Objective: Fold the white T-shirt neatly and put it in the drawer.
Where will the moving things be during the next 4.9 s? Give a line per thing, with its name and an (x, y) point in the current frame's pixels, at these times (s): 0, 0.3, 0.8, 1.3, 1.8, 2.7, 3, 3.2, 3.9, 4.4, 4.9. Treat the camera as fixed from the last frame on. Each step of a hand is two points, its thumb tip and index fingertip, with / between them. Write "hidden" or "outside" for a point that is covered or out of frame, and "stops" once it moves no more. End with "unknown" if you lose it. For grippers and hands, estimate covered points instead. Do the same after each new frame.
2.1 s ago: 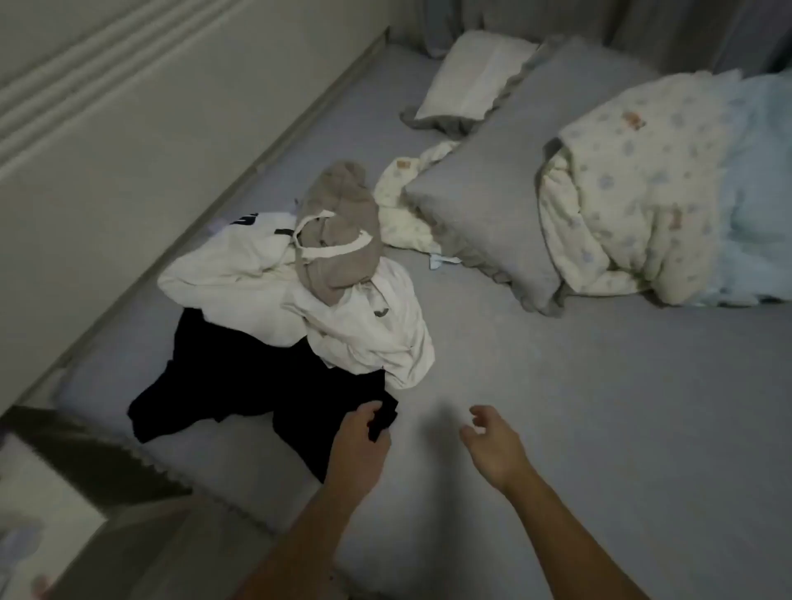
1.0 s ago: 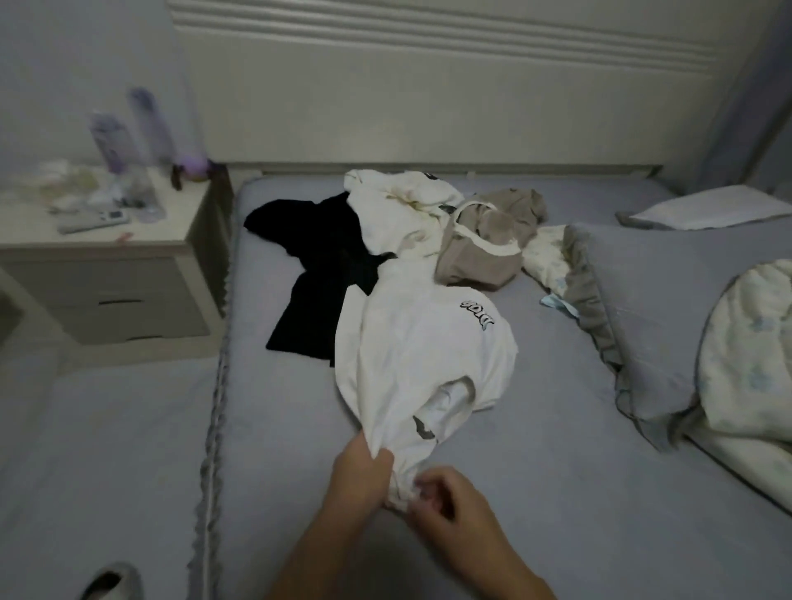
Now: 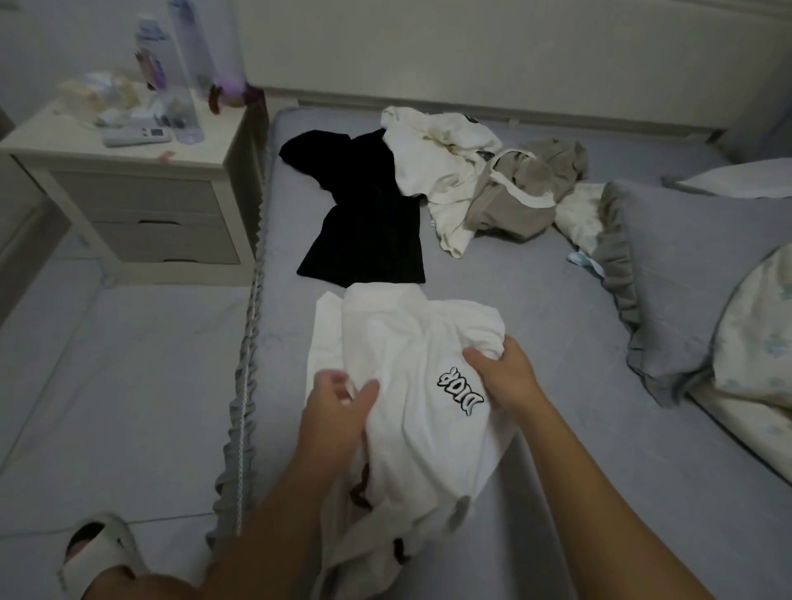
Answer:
white Dior T-shirt: (408, 414) (481, 430) (459, 469) (437, 423) (426, 418) (480, 497) (475, 516) (464, 487) (455, 406) (474, 455) (479, 473)
left hand: (376, 378)/(358, 381) (417, 419)/(415, 401) (401, 367)/(387, 372) (332, 352)/(298, 348) (380, 402)/(382, 378) (425, 555)/(409, 501) (434, 425)/(425, 428) (439, 363)/(419, 340) (345, 320)/(336, 318) (302, 433)/(286, 380) outside/(423, 554)
right hand: (465, 349)/(482, 338) (590, 357)/(590, 353) (533, 375)/(522, 378) (568, 366)/(569, 369) (547, 373)/(500, 378) (666, 456)/(696, 443) (527, 374)/(551, 360) (512, 370)/(530, 364) (556, 354)/(597, 337) (641, 496)/(695, 483) (649, 548)/(679, 532)

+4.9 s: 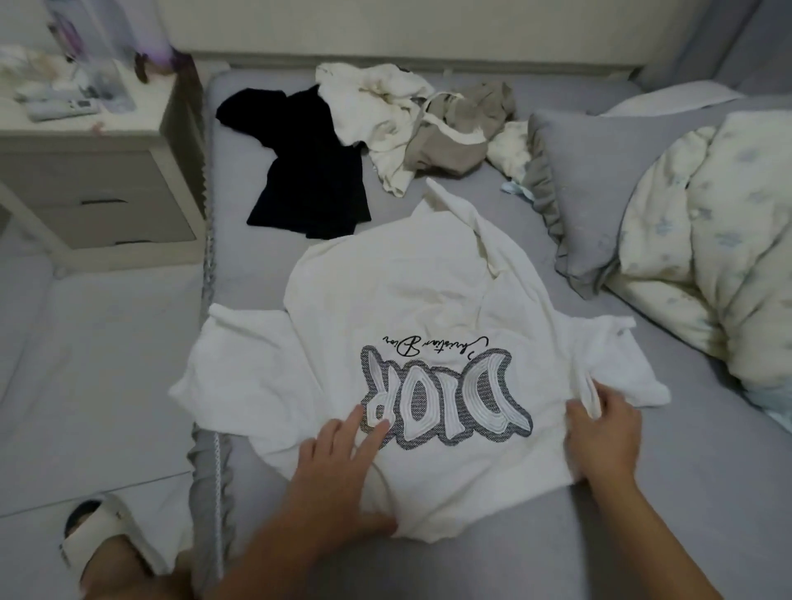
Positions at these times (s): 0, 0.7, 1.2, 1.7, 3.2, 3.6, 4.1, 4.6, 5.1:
white Dior T-shirt: (427, 365) (453, 366) (415, 336) (421, 345) (446, 395) (460, 410) (453, 429) (450, 433) (447, 384)
left hand: (397, 539)/(383, 433) (372, 349)/(373, 294) (435, 426)/(396, 403) (340, 336)/(307, 327) (363, 544)/(398, 459) (389, 524)/(366, 523) (337, 495)/(300, 440) (293, 448)/(282, 456) (335, 273)/(320, 254)
right hand: (571, 402)/(595, 388) (595, 361)/(647, 363) (426, 279)/(418, 261) (523, 366)/(533, 342) (594, 481)/(576, 459) (645, 482)/(629, 484) (623, 521)/(594, 488) (627, 410)/(625, 427) (633, 337)/(669, 323)

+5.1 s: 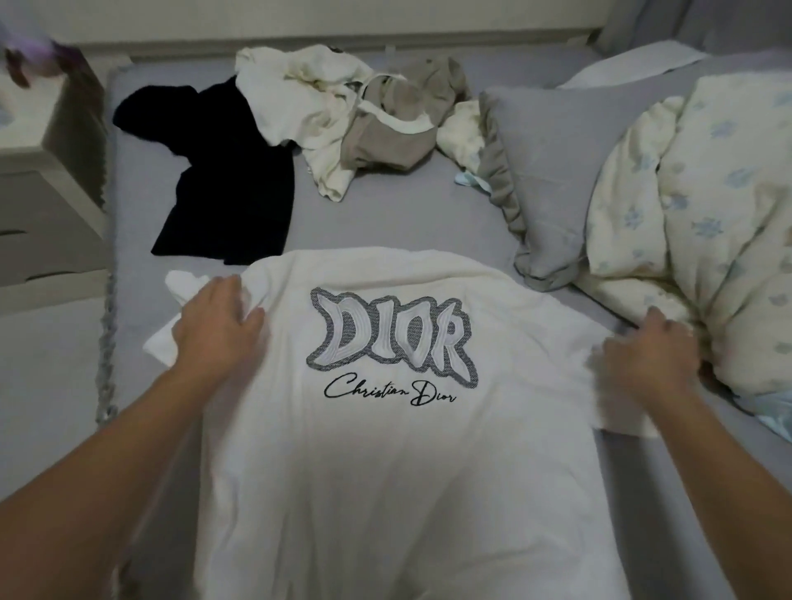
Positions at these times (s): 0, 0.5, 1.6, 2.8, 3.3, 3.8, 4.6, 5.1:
white Dior T-shirt: (402, 427) (376, 382) (396, 448) (394, 503) (405, 500) (396, 470) (366, 391) (359, 391)
left hand: (257, 308)/(239, 286) (243, 253)/(225, 232) (328, 553)/(284, 472) outside outside/(234, 545) (226, 486)/(223, 455) (286, 286)/(268, 290) (254, 245)/(248, 273)
right hand: (609, 347)/(647, 326) (492, 247)/(494, 247) (562, 542)/(591, 529) outside (615, 561)/(601, 547) (385, 404)/(404, 354) (416, 267)/(422, 260) (401, 243)/(405, 221)

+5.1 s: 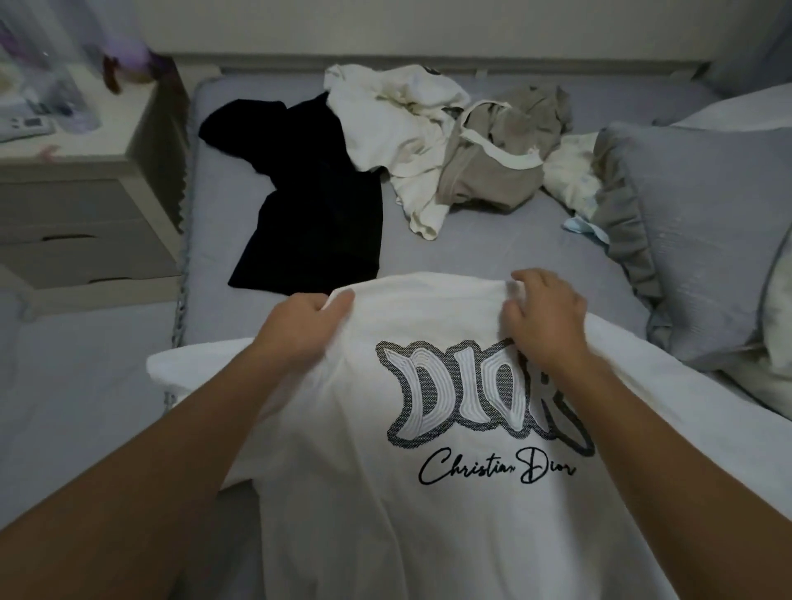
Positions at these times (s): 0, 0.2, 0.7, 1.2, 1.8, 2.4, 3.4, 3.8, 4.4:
white Dior T-shirt: (458, 489) (462, 489) (484, 499) (499, 529) (535, 507) (529, 486) (555, 540) (541, 550) (499, 513)
left hand: (347, 293)/(333, 322) (362, 328)/(364, 325) (226, 386)/(180, 392) (217, 363)/(222, 359) (440, 472)/(424, 399) (426, 468)/(425, 461) (527, 499)/(504, 442) (533, 501)/(520, 434) (506, 453)/(494, 401)
right hand: (514, 302)/(518, 276) (484, 309)/(492, 274) (441, 377)/(454, 335) (206, 457)/(240, 401) (517, 429)/(515, 421) (404, 353)/(412, 323) outside/(769, 522) (678, 380)/(678, 370) (525, 413)/(567, 367)

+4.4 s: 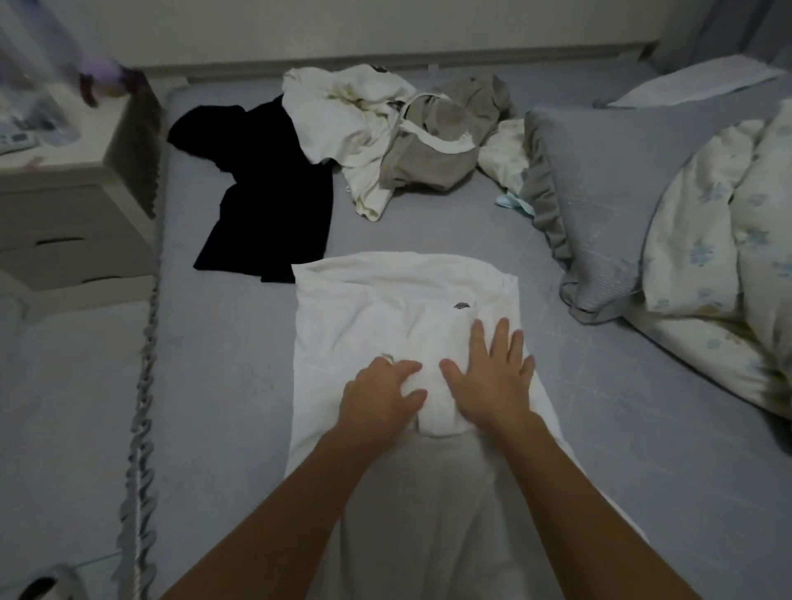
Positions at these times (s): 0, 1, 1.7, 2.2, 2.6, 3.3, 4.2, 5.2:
white Dior T-shirt: (421, 439) (407, 406) (416, 455) (430, 469) (424, 469) (428, 482) (421, 417) (396, 292)
left hand: (422, 388)/(416, 349) (336, 402)/(315, 350) (193, 578)/(196, 590) outside/(327, 560) outside outside (181, 510)/(193, 487) (320, 352)/(314, 346)
right hand: (445, 358)/(483, 319) (445, 318)/(471, 285) (645, 528)/(644, 513) (725, 571)/(732, 569) (660, 571)/(675, 568) (679, 587)/(671, 556) (636, 521)/(630, 495) (531, 338)/(523, 336)

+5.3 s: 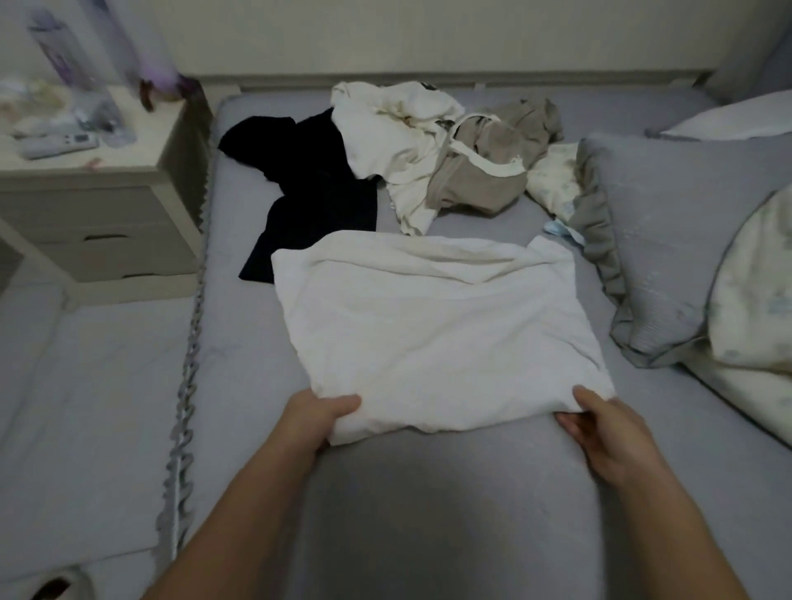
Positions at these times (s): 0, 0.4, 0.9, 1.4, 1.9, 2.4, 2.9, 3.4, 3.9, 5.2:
white Dior T-shirt: (439, 336) (447, 469) (443, 446) (427, 432) (424, 444) (429, 446) (432, 453) (446, 450) (415, 500) (337, 568)
left hand: (361, 413)/(352, 403) (397, 553)/outside (366, 329)/(361, 348) (378, 415)/(374, 372) (374, 469)/(386, 420) (413, 570)/(418, 497) (305, 457)/(354, 421) (314, 501)/(356, 419) (273, 551)/(294, 522) (277, 439)/(256, 452)
right hand: (575, 391)/(575, 383) (609, 454)/(651, 429) (470, 468)/(496, 429) (477, 363)/(489, 324) (491, 448)/(507, 397) (436, 542)/(448, 476) outside/(410, 577) outside/(417, 570) outside (478, 480)/(486, 487)

